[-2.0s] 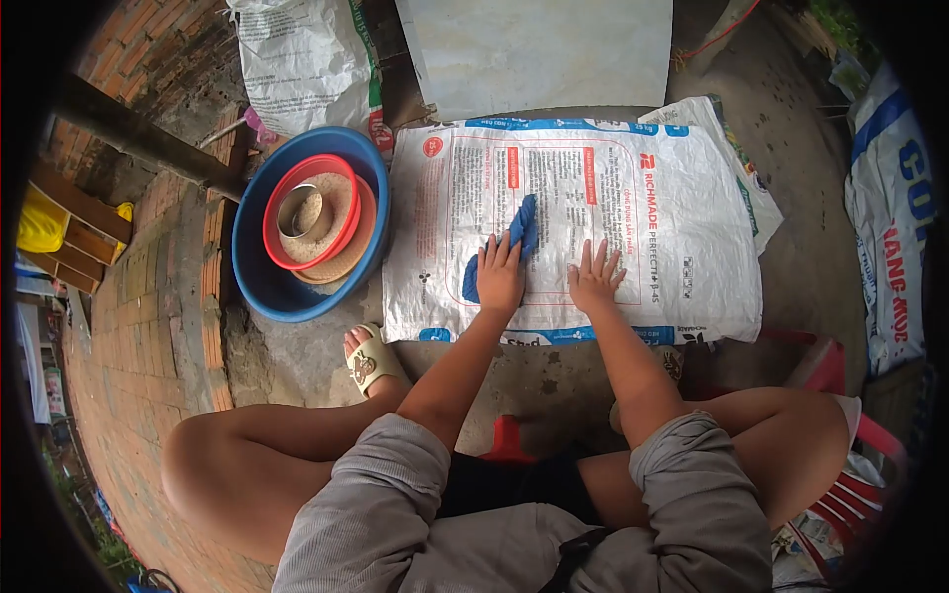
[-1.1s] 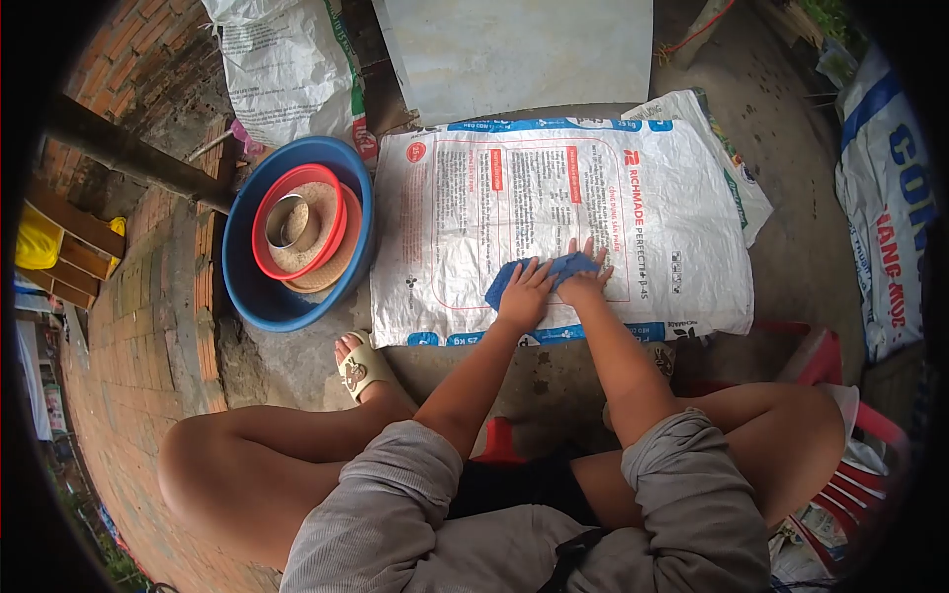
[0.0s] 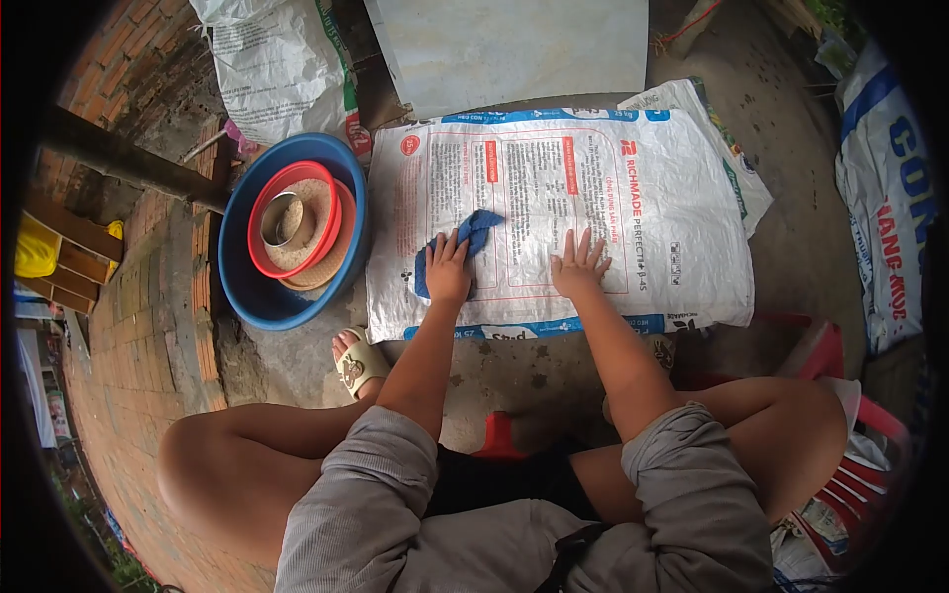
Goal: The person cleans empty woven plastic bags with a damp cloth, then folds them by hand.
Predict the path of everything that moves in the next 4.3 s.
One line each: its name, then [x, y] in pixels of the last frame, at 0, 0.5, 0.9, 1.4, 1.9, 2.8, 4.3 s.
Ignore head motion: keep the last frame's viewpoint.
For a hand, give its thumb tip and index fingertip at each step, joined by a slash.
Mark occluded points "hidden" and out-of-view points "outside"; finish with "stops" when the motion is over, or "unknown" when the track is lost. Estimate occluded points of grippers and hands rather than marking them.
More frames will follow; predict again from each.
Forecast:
blue cloth: [452, 248] [534, 257] [449, 250] [506, 247] [433, 247] [455, 246] [534, 263]
left hand: [458, 264]/[464, 242] [534, 279]/[547, 256] [457, 261]/[455, 240] [508, 264]/[517, 240] [441, 259]/[438, 236] [459, 261]/[462, 237] [533, 279]/[546, 259]

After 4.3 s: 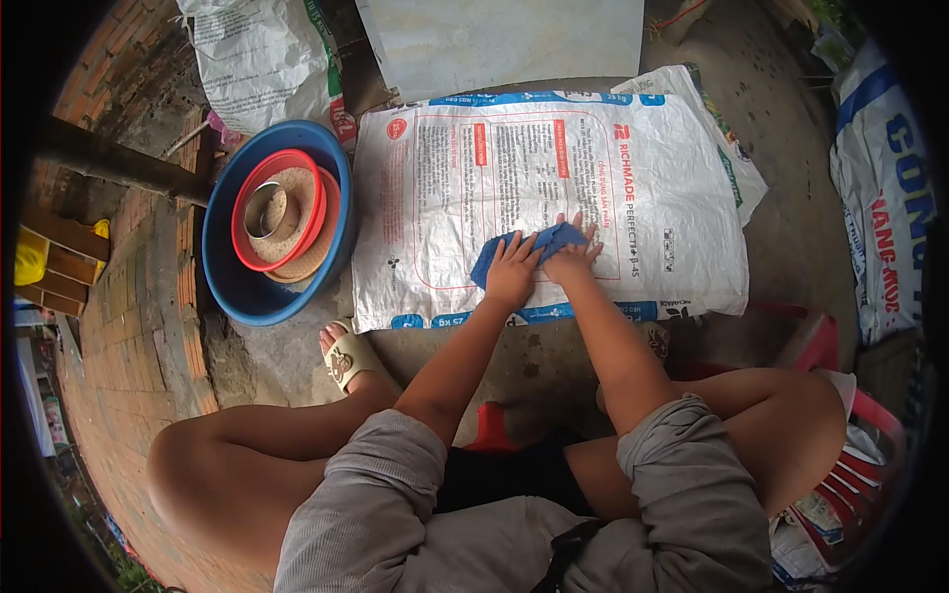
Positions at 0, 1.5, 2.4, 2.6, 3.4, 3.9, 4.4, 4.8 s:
blue cloth: [525, 249] [399, 208] [472, 211] [605, 164] [538, 130] [587, 143] [445, 167] [441, 310]
left hand: [524, 266]/[538, 245] [410, 221]/[397, 200] [442, 222]/[428, 201] [443, 218]/[430, 194] [473, 183]/[468, 161] [477, 182]/[465, 161] [444, 147]/[458, 139] [468, 345]/[471, 291]
right hand: [546, 247]/[563, 216] [536, 228]/[559, 214] [485, 229]/[467, 212] [596, 187]/[588, 160] [548, 148]/[534, 130] [591, 155]/[584, 129] [510, 255]/[485, 213] [584, 296]/[563, 283]

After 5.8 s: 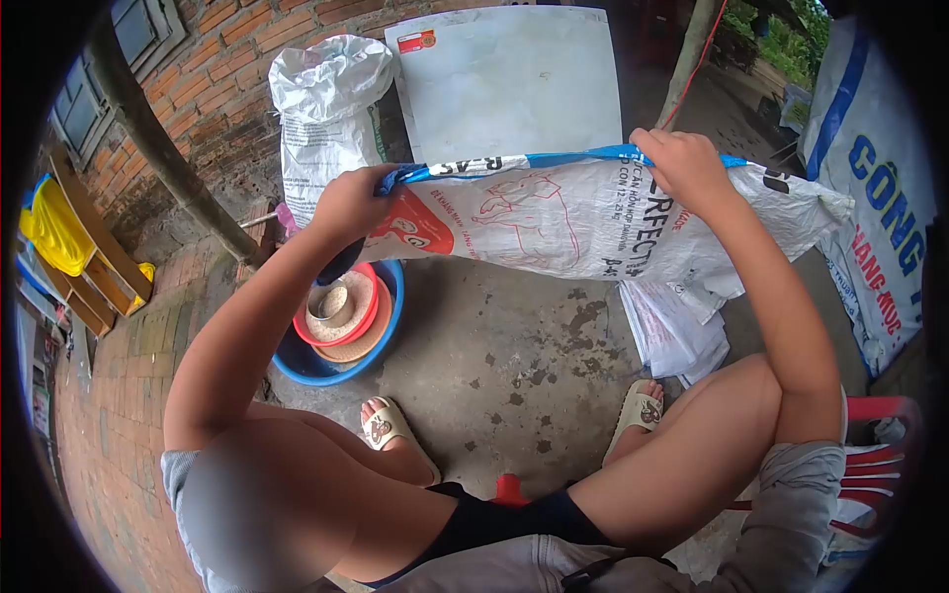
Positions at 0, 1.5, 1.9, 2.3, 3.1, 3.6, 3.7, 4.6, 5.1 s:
blue cloth: [356, 225] [495, 281] [513, 295] [565, 302] [559, 318] [423, 284] [469, 280] [467, 288] [530, 278]
white Richmade woven sack: [564, 215] [559, 315] stops
left hand: [398, 190]/[398, 171] [511, 289]/[505, 268] [506, 309]/[510, 289] [561, 309]/[571, 288] [558, 323]/[567, 304] [435, 293]/[425, 274] [479, 296]/[475, 276] [470, 308]/[460, 287] [504, 255]/[517, 261]
right hand: [650, 161]/[643, 146] [558, 330]/[569, 305] [557, 329]/[568, 305] [556, 336]/[568, 314] [558, 334]/[570, 312] unknown

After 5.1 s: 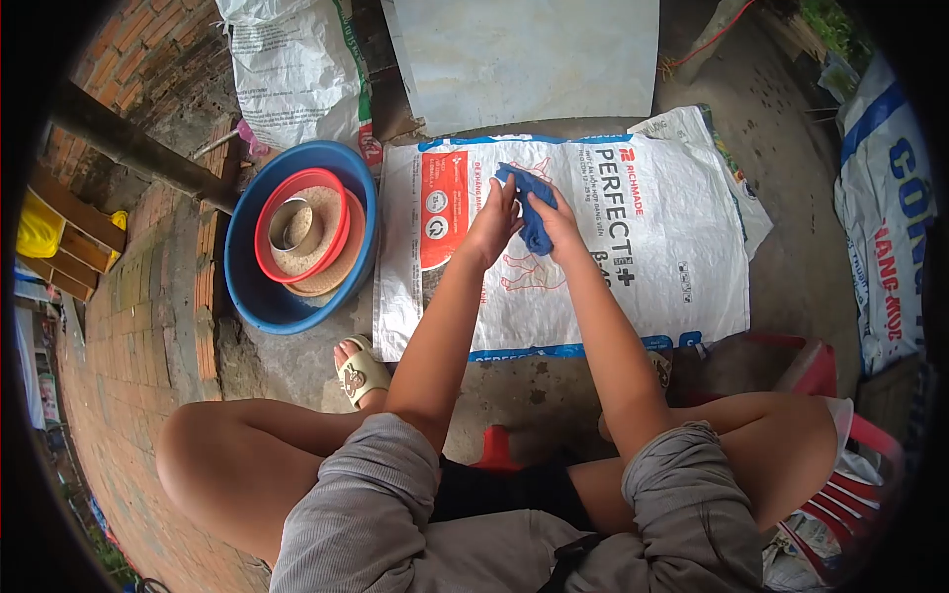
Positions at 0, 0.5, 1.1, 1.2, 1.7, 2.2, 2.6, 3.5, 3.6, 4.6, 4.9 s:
blue cloth: [529, 205] [506, 251] [643, 172] [554, 155] [647, 164] [475, 185] [614, 180] [468, 211] [456, 211] [425, 229] [478, 226]
left hand: [497, 176]/[513, 180] [494, 244]/[486, 222] stops
right hand: [531, 193]/[534, 181] [517, 277]/[506, 258] [628, 191]/[637, 171] [556, 189]/[555, 164] [652, 192]/[650, 172] [498, 202]/[483, 187] [614, 206]/[606, 189] [529, 177]/[518, 165] [527, 195]/[528, 180] [553, 267]/[569, 240] [553, 266]/[569, 239]

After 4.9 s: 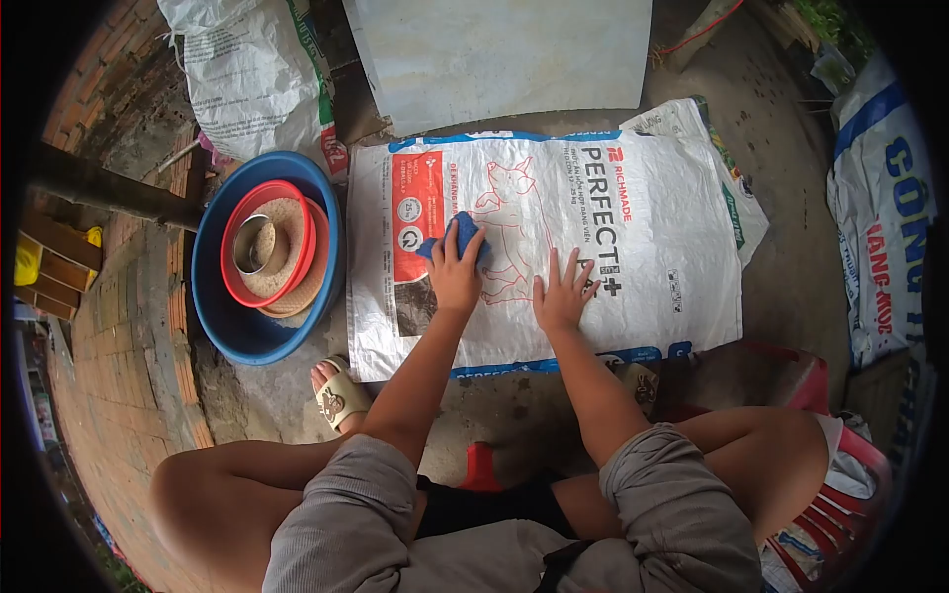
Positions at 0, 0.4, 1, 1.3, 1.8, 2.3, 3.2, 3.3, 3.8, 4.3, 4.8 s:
blue cloth: [455, 242] [441, 253] [503, 299] [360, 301] [491, 310] [392, 269] [501, 295] [534, 273] [629, 199] [625, 195] [584, 187]
left hand: [470, 265]/[482, 233] [450, 271]/[461, 246] [509, 316]/[527, 287] [382, 310]/[372, 279] [492, 325]/[515, 300] [403, 277]/[378, 254] [459, 262]/[447, 237] stops
right hand: [539, 280]/[556, 249] [539, 280]/[555, 250] [541, 279]/[555, 250] [541, 279]/[554, 250] [541, 277]/[554, 249] [540, 276]/[554, 249] [492, 315]/[480, 286] [528, 293]/[522, 263] [615, 215]/[626, 191] [614, 213]/[602, 192] [584, 182]/[598, 161]

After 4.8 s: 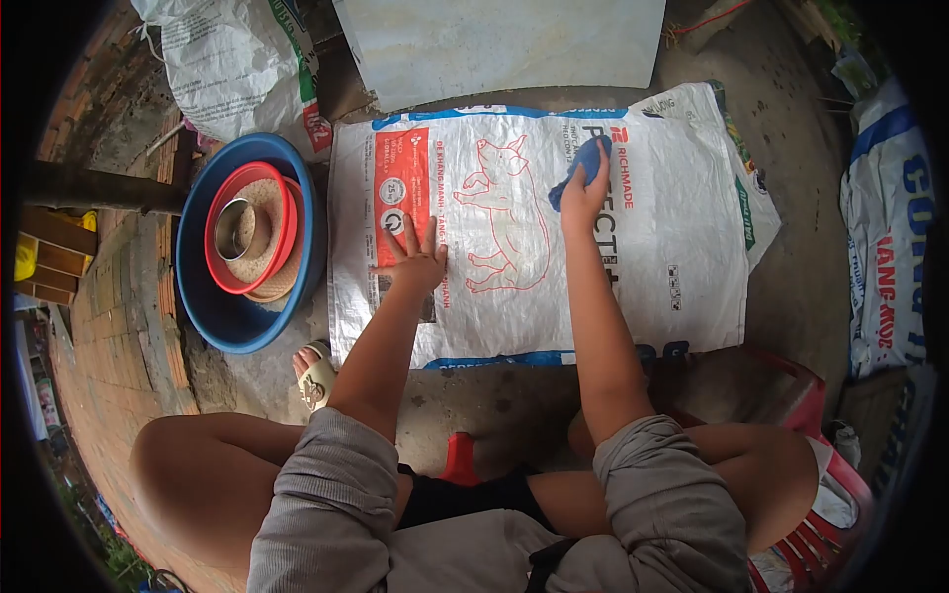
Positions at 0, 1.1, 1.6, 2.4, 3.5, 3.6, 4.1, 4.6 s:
blue cloth: [581, 172] [432, 219] [486, 206] [394, 192] [487, 149] [551, 181] [386, 134] [539, 219]
right hand: [582, 167]/[598, 144] [527, 210]/[552, 191] [541, 234]/[562, 207] unknown

